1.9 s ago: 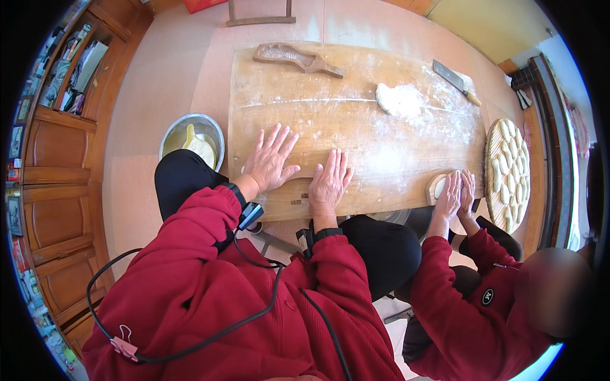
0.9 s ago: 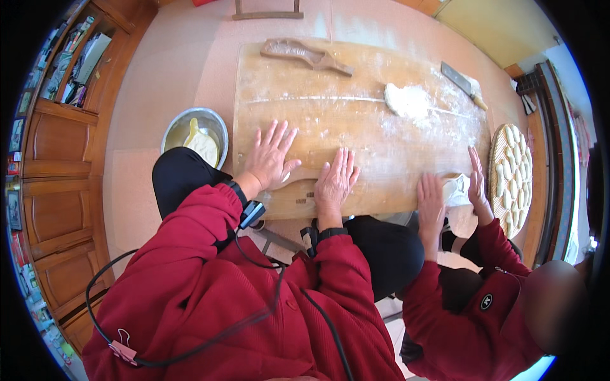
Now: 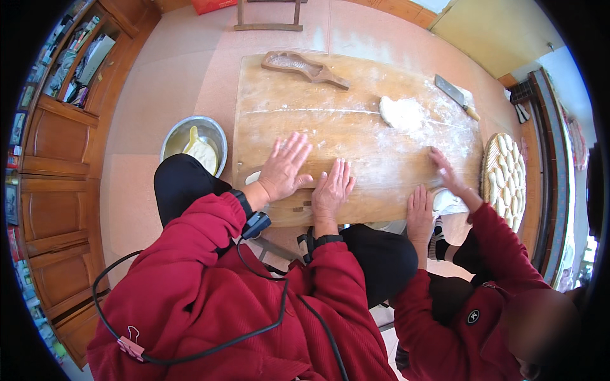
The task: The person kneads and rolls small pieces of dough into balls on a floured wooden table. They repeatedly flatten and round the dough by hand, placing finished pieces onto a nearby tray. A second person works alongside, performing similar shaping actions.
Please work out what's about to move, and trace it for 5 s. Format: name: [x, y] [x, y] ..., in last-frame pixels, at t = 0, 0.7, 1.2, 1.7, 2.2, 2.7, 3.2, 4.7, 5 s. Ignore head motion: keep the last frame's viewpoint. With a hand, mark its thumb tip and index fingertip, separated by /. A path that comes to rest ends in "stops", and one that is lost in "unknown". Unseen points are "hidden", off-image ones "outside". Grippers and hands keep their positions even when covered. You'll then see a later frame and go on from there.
wooden mold with oval scalloped cavity: [299, 186] [293, 188] [281, 193] [297, 193] [300, 196] [288, 199] [284, 199] [304, 193] [297, 197]
small oval dough piece: [259, 177] [278, 189] [270, 183] [291, 183] [293, 186] [290, 190] hidden [295, 186] [288, 188]
left hand: [310, 176]/[305, 144] [294, 179]/[290, 146] [257, 193]/[256, 173] [276, 189]/[275, 180] [276, 187]/[274, 177] [286, 209]/[271, 163] [286, 207]/[272, 164] [284, 198]/[272, 165] [283, 195]/[271, 164]
right hand: [324, 174]/[340, 160] [324, 175]/[340, 161] [295, 189]/[300, 173] [307, 191]/[308, 180] [309, 177]/[311, 169] [284, 167]/[291, 141] unknown

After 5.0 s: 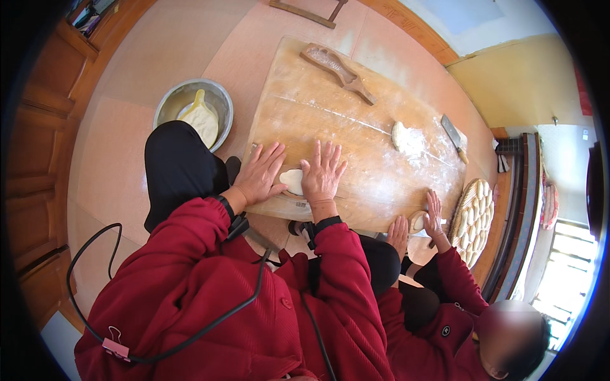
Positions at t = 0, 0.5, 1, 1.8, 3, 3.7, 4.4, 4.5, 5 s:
wooden mold with oval scalloped cavity: [298, 191] [296, 192] [293, 193] [291, 194] [300, 191] [311, 192] stops
left hand: [286, 187]/[282, 154] [287, 190]/[283, 155] [290, 194]/[286, 154] [286, 196]/[287, 157] [288, 184]/[283, 152] [322, 172]/[320, 140] [333, 164]/[334, 138] [332, 164]/[333, 140] [322, 175]/[323, 148]
right hand: [300, 163]/[317, 143] [292, 155]/[308, 130] [282, 150]/[298, 124] [281, 159]/[294, 132] [309, 190]/[318, 177] [333, 188]/[348, 181] stops

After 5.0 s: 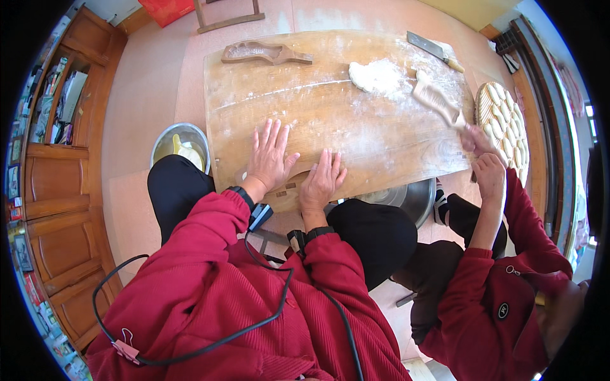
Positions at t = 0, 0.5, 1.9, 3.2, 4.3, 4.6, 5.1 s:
wooden mold with oval scalloped cavity: [297, 173] [295, 178] [295, 170] [282, 182] [260, 184] [257, 185] [286, 182]
small oval dough piece: hidden [277, 182] [276, 177] [273, 174] [266, 179] [284, 170] [276, 173]
left hand: [296, 155]/[284, 129] [290, 157]/[281, 130] [295, 143]/[285, 117] [262, 183]/[257, 171] [268, 195]/[246, 155] [269, 193]/[247, 156] [262, 185]/[250, 163]
right hand: [314, 166]/[326, 151] [315, 165]/[326, 150] [313, 164]/[324, 148] [289, 175]/[290, 168] [256, 161]/[254, 135] [245, 161]/[248, 133] [295, 163]/[297, 147]

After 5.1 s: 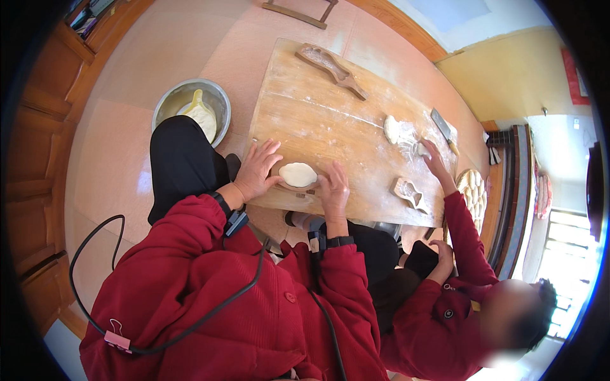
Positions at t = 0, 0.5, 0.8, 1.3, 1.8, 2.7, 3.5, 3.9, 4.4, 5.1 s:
small oval dough piece: [298, 174] [297, 173] [296, 173] [297, 173] [295, 168] [294, 173] [285, 165] [284, 164] [293, 170] [291, 169]
left hand: [280, 180]/[279, 156] [279, 171]/[276, 166] [285, 177]/[289, 159] [287, 191]/[297, 160] [282, 200]/[293, 168] [280, 199]/[291, 166] [294, 195]/[313, 172] [298, 196]/[313, 169] [285, 178]/[288, 147] [275, 190]/[281, 155]
right hand: [318, 173]/[325, 161] [311, 179]/[315, 174] [303, 182]/[312, 167] [294, 188]/[312, 167] [286, 195]/[298, 170] [292, 192]/[315, 166] [302, 190]/[334, 171] unknown

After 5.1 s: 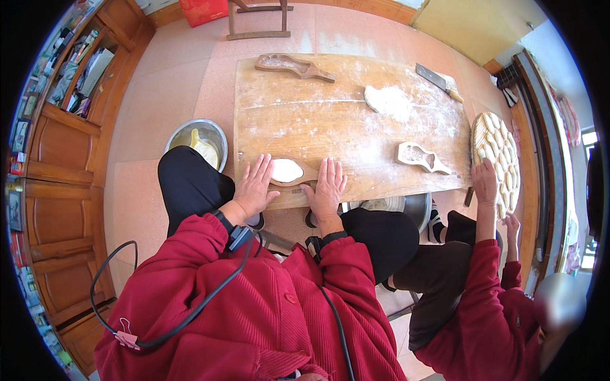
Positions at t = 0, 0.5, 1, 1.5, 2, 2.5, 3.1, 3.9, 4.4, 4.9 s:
wooden mold with oval scalloped cavity: [299, 173] [304, 172] [305, 171] [303, 170] [305, 173] [303, 171] [298, 169] [301, 174] [272, 183] [416, 97]
small oval dough piece: [285, 170] [290, 168] [276, 164] [280, 163] [277, 163] [287, 165] [283, 164] [284, 168] [262, 172] [319, 143]
left hand: [277, 195]/[271, 160] [290, 196]/[285, 161] [303, 196]/[302, 163] [298, 182]/[303, 163] [300, 186]/[302, 160] [288, 186]/[282, 153] [281, 196]/[279, 164] [287, 186]/[278, 153] [252, 151]/[250, 138] [267, 165]/[256, 141]

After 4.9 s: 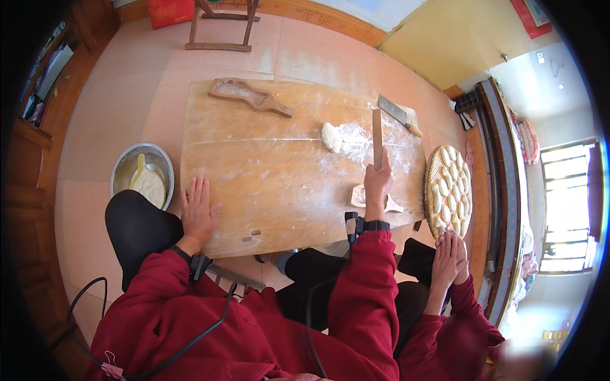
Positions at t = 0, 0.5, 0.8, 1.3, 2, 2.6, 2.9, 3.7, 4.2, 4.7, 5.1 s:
wooden mold with oval scalloped cavity: [377, 141] [356, 117] [239, 155] [235, 127] stops
small oval dough piece: [273, 197] [339, 167] [369, 155] stops
large dough lump: hidden hidden hidden hidden hidden hidden hidden [359, 205] [245, 200] [237, 206] [233, 207]
left hand: [216, 205]/[204, 180] [219, 207]/[205, 181] [221, 209]/[208, 182] [222, 206]/[207, 180] [216, 204]/[204, 180] [215, 208]/[203, 182] [216, 207]/[204, 181] [238, 198]/[228, 174] [237, 213]/[237, 187] [245, 214]/[249, 191] [244, 217]/[245, 189]
right hand: [371, 165]/[381, 148] [353, 148]/[359, 142] [264, 164]/[265, 171] [350, 146]/[343, 148] [349, 234]/[352, 222] [368, 155]/[365, 140] [373, 168]/[367, 153] [356, 206]/[369, 176] [245, 208]/[256, 180] [244, 220]/[254, 195] [240, 216]/[246, 198]

